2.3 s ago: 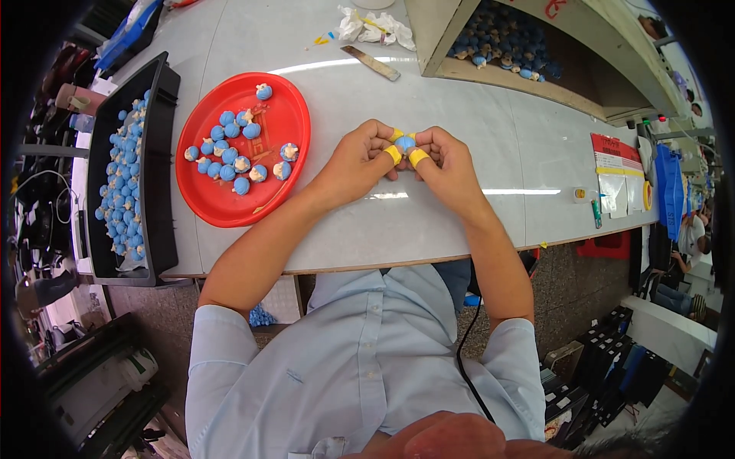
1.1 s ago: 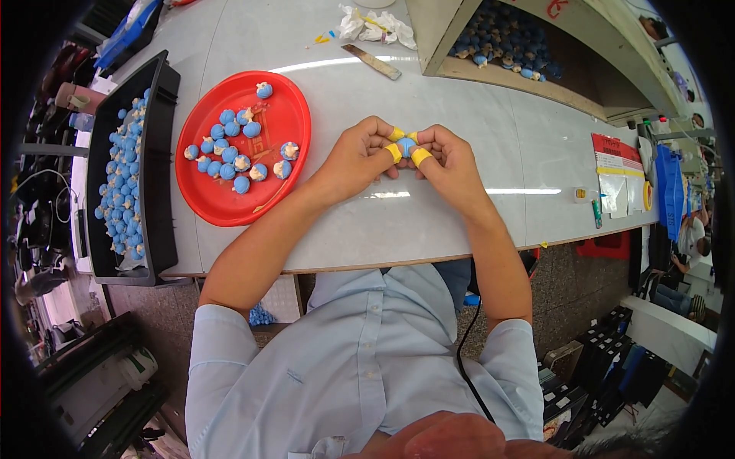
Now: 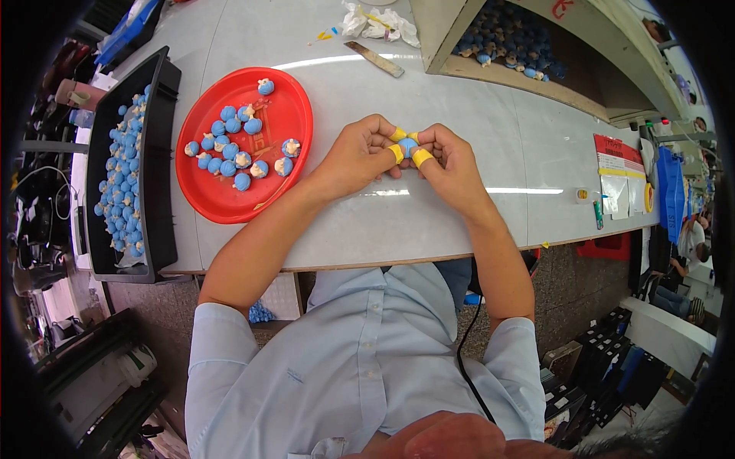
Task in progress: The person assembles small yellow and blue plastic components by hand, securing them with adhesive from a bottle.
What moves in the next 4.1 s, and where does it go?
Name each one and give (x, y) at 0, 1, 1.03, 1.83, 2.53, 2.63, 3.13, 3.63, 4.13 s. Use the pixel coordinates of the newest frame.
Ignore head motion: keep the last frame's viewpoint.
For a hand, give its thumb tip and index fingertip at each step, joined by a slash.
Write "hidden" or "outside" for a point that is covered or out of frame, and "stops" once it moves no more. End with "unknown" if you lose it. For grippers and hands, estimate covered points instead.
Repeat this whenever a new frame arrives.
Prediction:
blue plastic doll head: (408, 147) (428, 115) (411, 115) (485, 60) hidden hidden hidden hidden hidden
blue and cream plastic doll head: hidden hidden hidden hidden (403, 129) (392, 138) (396, 143) (407, 162) (405, 164)
small glue bottle with blue nozzle: (582, 195) (582, 195) (582, 195) (582, 195) (582, 195) (582, 195) (582, 195) (547, 167) (466, 192)
left hand: (400, 152)/(400, 141) (401, 146)/(403, 126) (402, 149)/(405, 129) (407, 151)/(407, 140) (399, 129)/(394, 120) (400, 137)/(395, 127) (398, 144)/(402, 131) (412, 162)/(412, 151) (403, 160)/(413, 156)
right hand: (418, 151)/(413, 144) (421, 122)/(424, 105) (413, 120)/(417, 102) (484, 61)/(495, 59) (414, 133)/(420, 116) (404, 148)/(407, 132) (568, 199)/(592, 206) (538, 165)/(548, 158) (452, 188)/(466, 171)

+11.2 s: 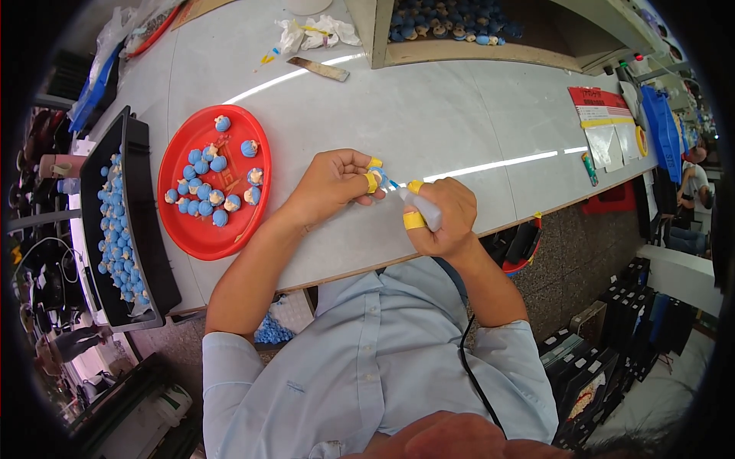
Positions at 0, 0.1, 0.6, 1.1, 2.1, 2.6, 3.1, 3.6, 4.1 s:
blue and cream plastic doll head: (376, 177) (376, 176) (379, 171) (375, 165) (376, 162) (374, 161) (368, 149) (368, 148) (377, 145)
small glue bottle with blue nozzle: (423, 207) (426, 207) (448, 179) (559, 146) stops
small blue plastic hair piece: hidden hidden hidden hidden hidden (505, 45) (421, 89) (379, 144) (387, 138)
left hand: (379, 176)/(381, 168) (379, 175)/(381, 167) (376, 169)/(381, 159) (374, 165)/(375, 156) (376, 164)/(376, 155) (376, 164)/(374, 153) (367, 149)/(365, 141) (367, 147)/(366, 142) (359, 143)/(369, 138)
right hand: (410, 202)/(419, 189) (417, 202)/(425, 189) (438, 183)/(456, 159) (554, 142)/(566, 140) (501, 65)/(503, 52) (509, 50)/(509, 36) (421, 97)/(426, 78) (381, 155)/(384, 135) (394, 143)/(391, 125)

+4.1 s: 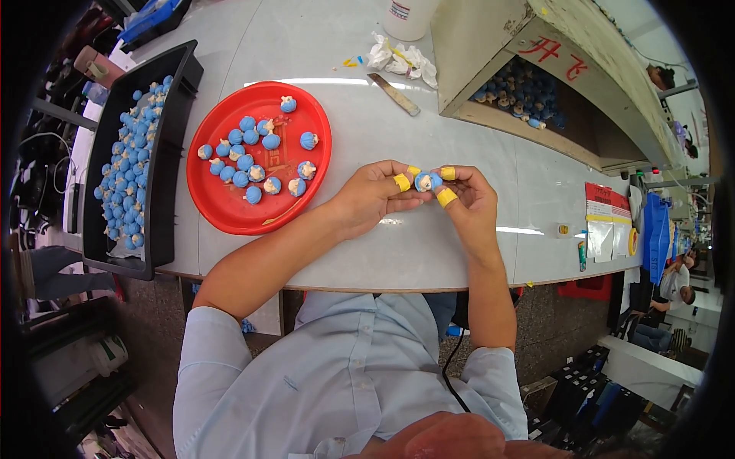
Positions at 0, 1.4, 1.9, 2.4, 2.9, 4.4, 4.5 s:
small blue plastic hair piece: (435, 180) (430, 185) (430, 184) (428, 184) (430, 180) (420, 186) (420, 186)
right hand: (440, 186)/(443, 171) (440, 191)/(443, 178) (440, 191)/(444, 177) (442, 192)/(444, 179) (434, 185)/(437, 176) (424, 174)/(426, 188) (425, 174)/(426, 188)

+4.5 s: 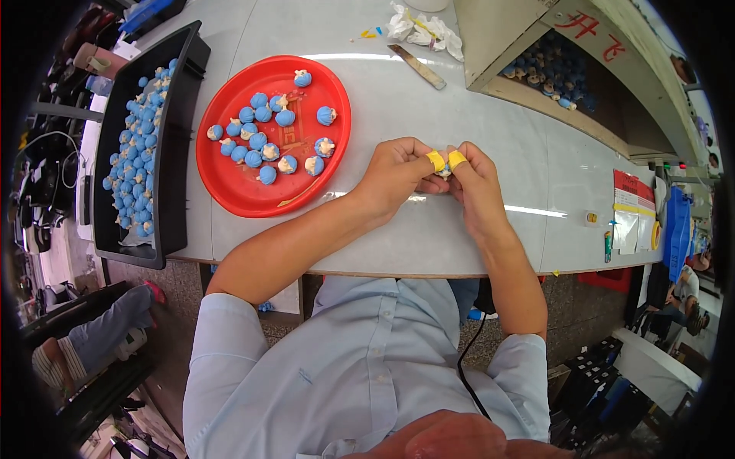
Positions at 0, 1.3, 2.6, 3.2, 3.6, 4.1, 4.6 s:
blue and cream plastic doll head: (446, 170) (445, 151) (443, 161) (442, 160) (440, 162) (427, 146) (281, 118)
small blue plastic hair piece: (447, 165) (447, 148) (444, 160) (443, 159) (440, 161) (428, 143) (282, 116)
left hand: (440, 156)/(439, 160) (434, 143)/(437, 136) (435, 164)/(438, 153) (435, 153)/(437, 140) (429, 149)/(431, 139) (440, 148)/(429, 133) (285, 139)/(278, 106)
right hand: (452, 152)/(453, 167) (457, 153)/(453, 145) (455, 168)/(456, 157) (456, 161)/(452, 155) (452, 162)/(446, 159) (451, 159)/(451, 145) (478, 138)/(485, 122)

